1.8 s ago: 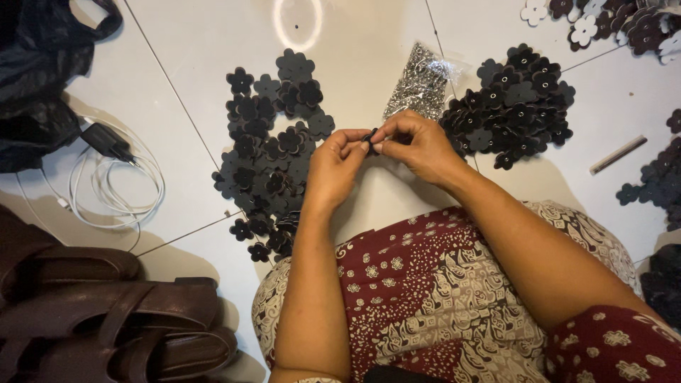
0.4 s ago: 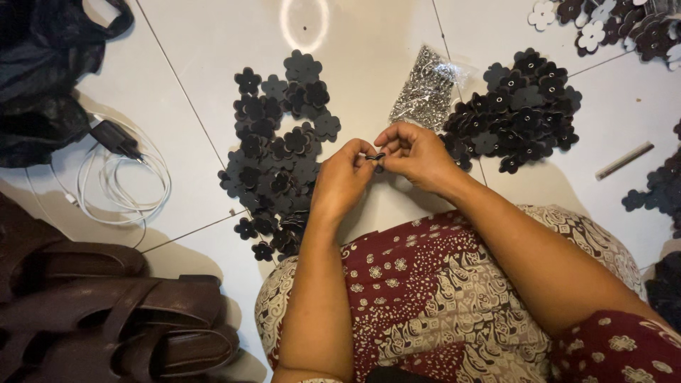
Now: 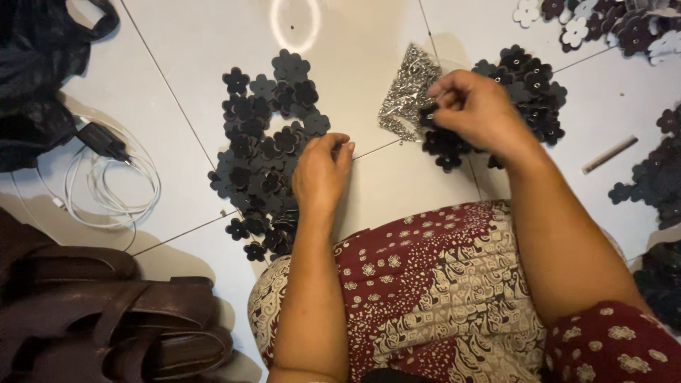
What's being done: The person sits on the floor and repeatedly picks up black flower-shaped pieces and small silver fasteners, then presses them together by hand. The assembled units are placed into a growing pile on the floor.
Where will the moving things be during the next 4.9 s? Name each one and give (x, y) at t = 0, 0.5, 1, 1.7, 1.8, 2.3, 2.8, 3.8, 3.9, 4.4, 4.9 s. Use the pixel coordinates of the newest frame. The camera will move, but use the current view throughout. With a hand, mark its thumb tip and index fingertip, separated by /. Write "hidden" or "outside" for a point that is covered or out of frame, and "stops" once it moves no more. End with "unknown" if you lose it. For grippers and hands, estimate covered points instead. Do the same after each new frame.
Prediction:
black flower-shaped piece: hidden hidden (289, 137) (297, 137) (315, 139) (372, 139) (385, 143) (402, 147) (396, 146) (396, 154) hidden
left hand: (350, 145)/(344, 140) (310, 148)/(306, 137) (302, 144)/(278, 129) (288, 136)/(283, 130) (307, 133)/(301, 126) (364, 143)/(364, 129) (383, 154)/(354, 120) (395, 159)/(374, 122) (393, 156)/(368, 118) (397, 161)/(388, 129) (314, 168)/(298, 145)
right hand: (437, 117)/(432, 97) (401, 145)/(400, 141) (395, 146)/(394, 137) (388, 184)/(381, 177) (387, 166)/(381, 160) (396, 143)/(392, 137) (408, 145)/(402, 140) (405, 149)/(407, 125) (409, 148)/(403, 125) (400, 158)/(393, 137) (458, 112)/(459, 90)

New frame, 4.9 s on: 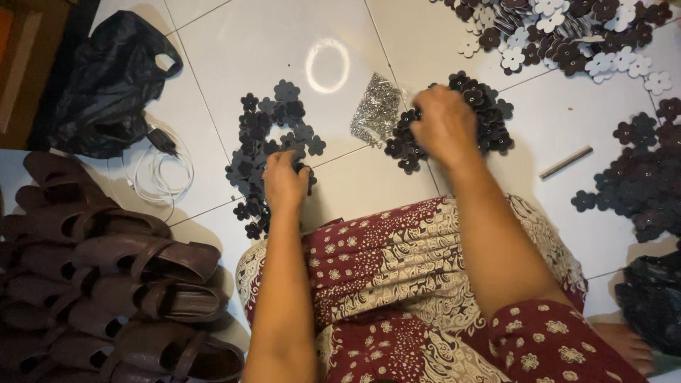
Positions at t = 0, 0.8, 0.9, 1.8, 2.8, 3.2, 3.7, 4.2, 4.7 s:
black flower-shaped piece: hidden hidden hidden (295, 167) (326, 159) (328, 155) (326, 151) (332, 150) (338, 150)
left hand: (307, 170)/(295, 151) (288, 164)/(285, 157) (286, 163)/(283, 157) (291, 166)/(284, 163) (325, 163)/(322, 152) (326, 160)/(316, 148) (321, 157)/(312, 144) (327, 155)/(318, 141) (334, 158)/(321, 139)
right hand: (415, 124)/(414, 106) (381, 143)/(382, 144) (378, 145)/(379, 143) (378, 138)/(375, 133) (348, 152)/(345, 146) (340, 155)/(338, 150) (338, 157)/(337, 153) (340, 153)/(337, 151) (341, 154)/(343, 142)

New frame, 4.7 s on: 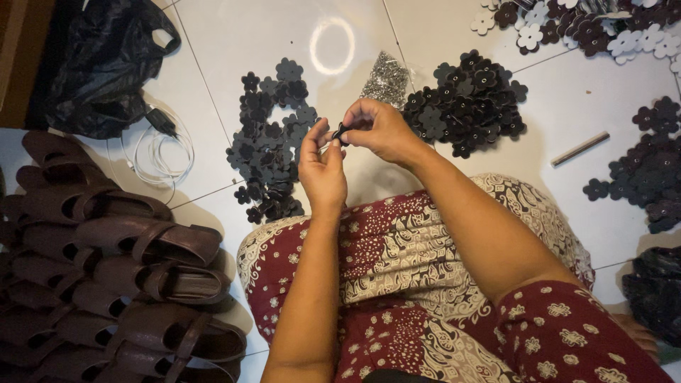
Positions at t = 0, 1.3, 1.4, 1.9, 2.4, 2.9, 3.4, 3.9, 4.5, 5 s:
black flower-shaped piece: hidden hidden hidden (299, 158) (302, 150) (320, 144) (330, 143) (333, 139) (340, 138) (343, 142)
left hand: (337, 141)/(324, 121) (306, 151)/(290, 138) (308, 154)/(290, 141) (304, 154)/(299, 152) (301, 148)/(294, 141) (319, 149)/(310, 139) (328, 145)/(319, 131) (329, 144)/(320, 128) (338, 144)/(329, 123) (343, 150)/(329, 125)
right hand: (345, 137)/(347, 125) (416, 100)/(412, 88) (402, 108)/(399, 103) (371, 131)/(372, 125) (375, 130)/(374, 131) (350, 137)/(348, 132) (341, 142)/(337, 136) (345, 142)/(337, 136) (344, 141)/(340, 126) (350, 147)/(341, 130)

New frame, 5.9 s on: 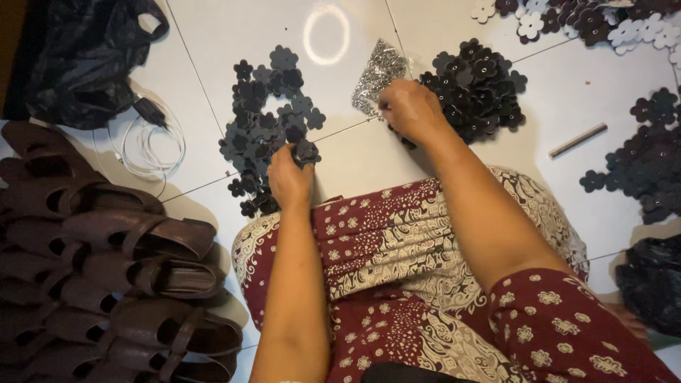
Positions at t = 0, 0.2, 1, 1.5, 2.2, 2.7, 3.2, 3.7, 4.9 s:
left hand: (309, 165)/(291, 147) (307, 162)/(292, 148) (309, 148)/(292, 139) (306, 146)/(302, 140) (313, 142)/(313, 140) (318, 139)/(318, 134) (324, 139)/(321, 133) (325, 139)/(319, 130) (328, 137)/(314, 121)
right hand: (385, 112)/(384, 108) (386, 117)/(385, 113) (362, 122)/(362, 119) (362, 128)/(360, 123) (335, 133)/(333, 130) (340, 138)/(335, 134) (340, 139)/(338, 134) (342, 138)/(340, 135) (343, 130)/(338, 119)

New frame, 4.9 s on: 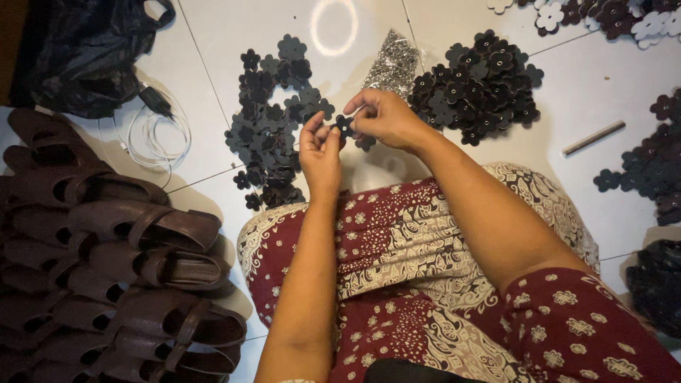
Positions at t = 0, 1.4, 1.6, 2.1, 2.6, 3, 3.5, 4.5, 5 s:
black flower-shaped piece: (365, 141) (367, 141) (367, 140) (361, 137) (352, 139) (353, 139) (345, 129) (349, 129) (352, 131)
left hand: (336, 130)/(322, 113) (369, 153)/(367, 136) (370, 153)/(364, 138) (355, 144)/(353, 143) (336, 139)/(342, 139) (346, 138)/(343, 136) (341, 135)/(333, 124) (346, 133)/(337, 119) (349, 136)/(336, 120)
right hand: (352, 123)/(346, 112) (433, 75)/(427, 67) (401, 105)/(398, 103) (380, 109)/(382, 109) (368, 112)/(367, 107) (367, 117)/(364, 114) (359, 127)/(356, 126) (356, 130)/(355, 126) (362, 128)/(356, 119)

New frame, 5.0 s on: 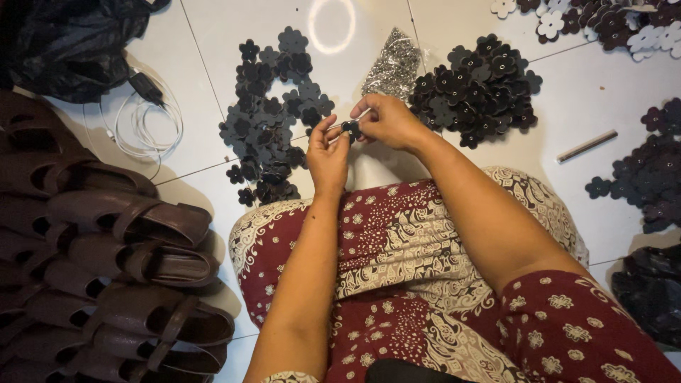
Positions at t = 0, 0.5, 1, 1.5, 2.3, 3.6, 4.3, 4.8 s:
black flower-shaped piece: hidden hidden hidden hidden (319, 137) (336, 129) (353, 144) (366, 155)
left hand: (346, 134)/(334, 117) (349, 142)/(336, 117) (345, 145)/(334, 118) (314, 137)/(296, 123) (320, 138)/(309, 137) (330, 129)/(328, 119) (364, 184)/(376, 181) (370, 159)/(370, 147)
right hand: (360, 126)/(355, 117) (354, 140)/(354, 120) (350, 140)/(350, 123) (447, 70)/(439, 62) (390, 108)/(390, 105) (378, 110)/(379, 103) (377, 131)/(375, 129) (381, 208)/(381, 203)

